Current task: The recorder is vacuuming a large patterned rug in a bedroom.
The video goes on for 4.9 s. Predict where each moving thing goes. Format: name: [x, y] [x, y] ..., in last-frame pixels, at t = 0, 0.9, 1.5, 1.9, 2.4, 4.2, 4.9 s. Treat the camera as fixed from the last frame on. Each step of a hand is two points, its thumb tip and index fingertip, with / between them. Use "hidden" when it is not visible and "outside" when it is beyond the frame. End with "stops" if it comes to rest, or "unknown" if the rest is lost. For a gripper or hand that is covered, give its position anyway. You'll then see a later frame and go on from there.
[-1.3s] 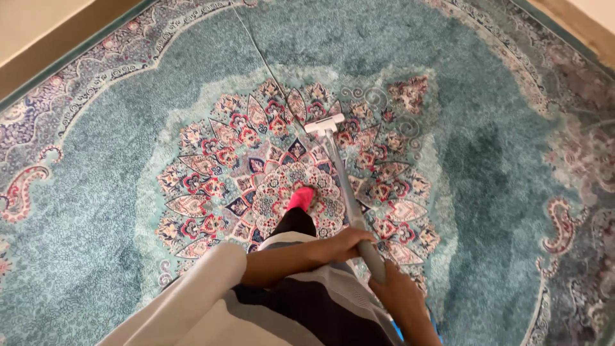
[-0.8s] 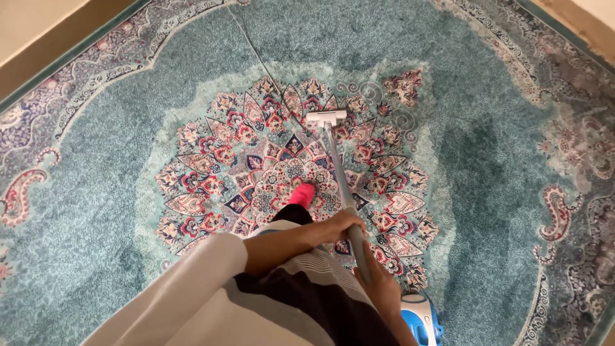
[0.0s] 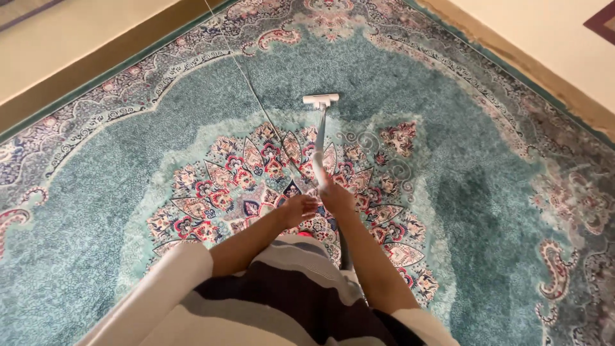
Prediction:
grey vacuum wand with white floor head: [319, 154] [308, 287] [250, 300] [239, 287] [218, 214] [254, 280] [136, 209]
left hand: [310, 195]/[314, 200] [323, 288]/[323, 288] [269, 292]/[270, 291] [272, 296]/[271, 298] [238, 216]/[243, 216] [269, 269]/[267, 269] [159, 247]/[161, 247]
right hand: [321, 189]/[326, 171] outside outside outside [229, 278]/[240, 246] outside/[315, 338] [171, 249]/[163, 225]

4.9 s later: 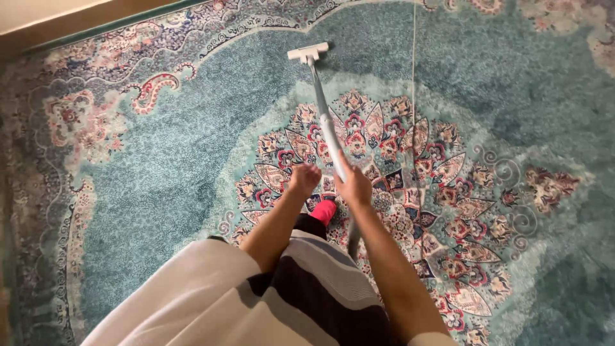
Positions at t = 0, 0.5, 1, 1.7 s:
grey vacuum wand with white floor head: [327, 123] [363, 225] [393, 288] [334, 202]
left hand: [309, 161]/[310, 162] [352, 213]/[354, 219] [403, 280]/[398, 282] [335, 179]/[324, 181]
right hand: [335, 172]/[340, 148] [407, 336]/[410, 301] outside [383, 291]/[376, 253]

